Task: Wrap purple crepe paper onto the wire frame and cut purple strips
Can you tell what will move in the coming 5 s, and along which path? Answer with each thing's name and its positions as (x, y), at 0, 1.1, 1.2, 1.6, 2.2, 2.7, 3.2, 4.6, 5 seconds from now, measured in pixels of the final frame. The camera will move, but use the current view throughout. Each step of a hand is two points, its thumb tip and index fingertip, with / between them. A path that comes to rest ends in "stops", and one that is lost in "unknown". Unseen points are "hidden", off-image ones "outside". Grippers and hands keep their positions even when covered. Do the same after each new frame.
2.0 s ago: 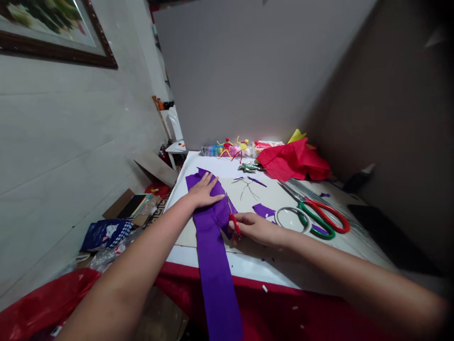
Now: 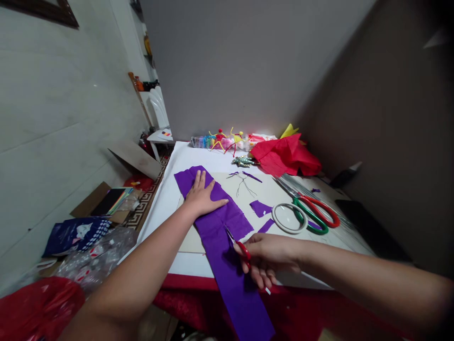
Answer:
small red-handled scissors: (240, 247) (238, 247) (237, 246) (237, 246) (235, 241) (235, 240) (234, 238) (233, 237) (230, 234)
right hand: (232, 244)/(245, 272) (229, 245)/(242, 268) (229, 244)/(241, 267) (229, 244)/(241, 265) (227, 237)/(238, 262) (226, 236)/(238, 262) (227, 233)/(236, 259) (226, 234)/(238, 254) (222, 230)/(232, 251)

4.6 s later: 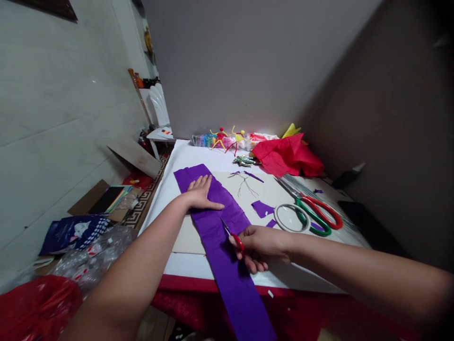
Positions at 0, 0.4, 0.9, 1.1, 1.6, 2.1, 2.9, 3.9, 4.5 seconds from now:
small red-handled scissors: (235, 239) (231, 236) (234, 236) (232, 235) (231, 232) (229, 231) (226, 227) (222, 222) (219, 218)
left hand: (223, 205)/(211, 176) (223, 198)/(211, 177) (222, 206)/(211, 176) (222, 207)/(210, 176) (222, 207)/(210, 176) (222, 207)/(211, 176) (219, 197)/(210, 176) (212, 195)/(212, 186) (212, 197)/(212, 188)
right hand: (227, 236)/(239, 257) (223, 231)/(234, 253) (226, 232)/(237, 255) (224, 230)/(235, 254) (223, 229)/(234, 249) (222, 227)/(231, 248) (218, 225)/(229, 242) (215, 219)/(225, 237) (213, 215)/(222, 232)

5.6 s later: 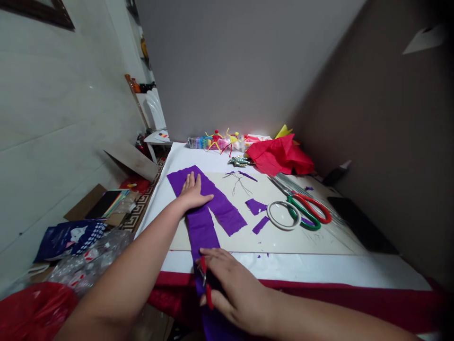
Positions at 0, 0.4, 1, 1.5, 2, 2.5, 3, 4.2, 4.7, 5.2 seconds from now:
long purple crepe paper sheet: (202, 225) (192, 228) (195, 234) (205, 235) (208, 235) (207, 234) (205, 236) stops
small red-handled scissors: (204, 278) (183, 303) (233, 237) (240, 238) (235, 225) (226, 223) (223, 215) (225, 253) (221, 249) (221, 250)
left hand: (213, 196)/(199, 174) (212, 195)/(192, 177) (223, 208)/(209, 181) (220, 212)/(220, 179) (224, 213)/(221, 187) (217, 203)/(204, 197) (215, 205)/(209, 189) stops
right hand: (209, 299)/(199, 272) outside/(178, 288) (230, 248)/(224, 244) (242, 244)/(237, 241) (235, 232)/(227, 219) (227, 229)/(221, 219) (221, 221)/(223, 222) (218, 248)/(227, 279) (215, 243)/(224, 271) (214, 246)/(224, 271)

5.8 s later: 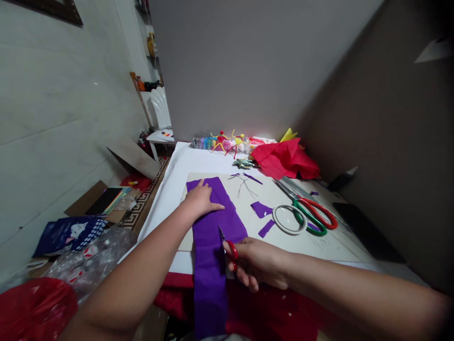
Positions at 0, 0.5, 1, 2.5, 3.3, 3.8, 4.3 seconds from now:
small red-handled scissors: (229, 247) (228, 247) (227, 245) (224, 238) (223, 235) (226, 238) (231, 226)
left hand: (224, 208)/(212, 190) (223, 208)/(212, 190) (224, 207)/(213, 192) (214, 200)/(212, 193) (214, 200)/(213, 193) (212, 198)/(211, 191) (219, 201)/(213, 191)
right hand: (222, 241)/(231, 270) (221, 242)/(230, 267) (221, 238)/(226, 265) (217, 232)/(223, 256) (217, 230)/(223, 250) (220, 234)/(226, 259) (228, 222)/(230, 243)

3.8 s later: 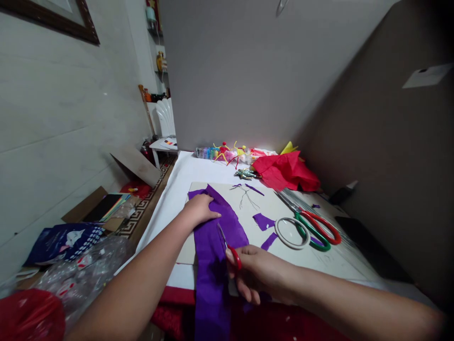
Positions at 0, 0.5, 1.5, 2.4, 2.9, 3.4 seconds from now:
small red-handled scissors: (230, 251) (235, 238) (237, 262) (226, 252) (223, 248) (222, 247)
left hand: (215, 208)/(214, 201) (222, 211)/(215, 201) (222, 213)/(217, 206) (215, 208)/(213, 203) (214, 207)/(213, 203) unknown
right hand: (224, 247)/(230, 273) (232, 235)/(233, 256) (232, 254)/(236, 290) (221, 244)/(225, 275) (218, 241)/(221, 267) (217, 243)/(221, 268)

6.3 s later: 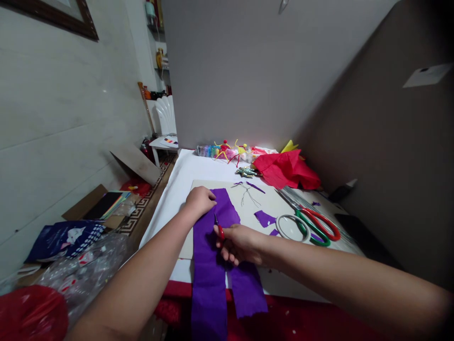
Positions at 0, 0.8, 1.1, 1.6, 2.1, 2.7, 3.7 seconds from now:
right hand: (214, 227)/(218, 246) (215, 226)/(218, 246) (214, 224)/(216, 244) (211, 223)/(210, 241) (212, 220)/(212, 241) (210, 226)/(209, 239) (218, 234)/(221, 254)

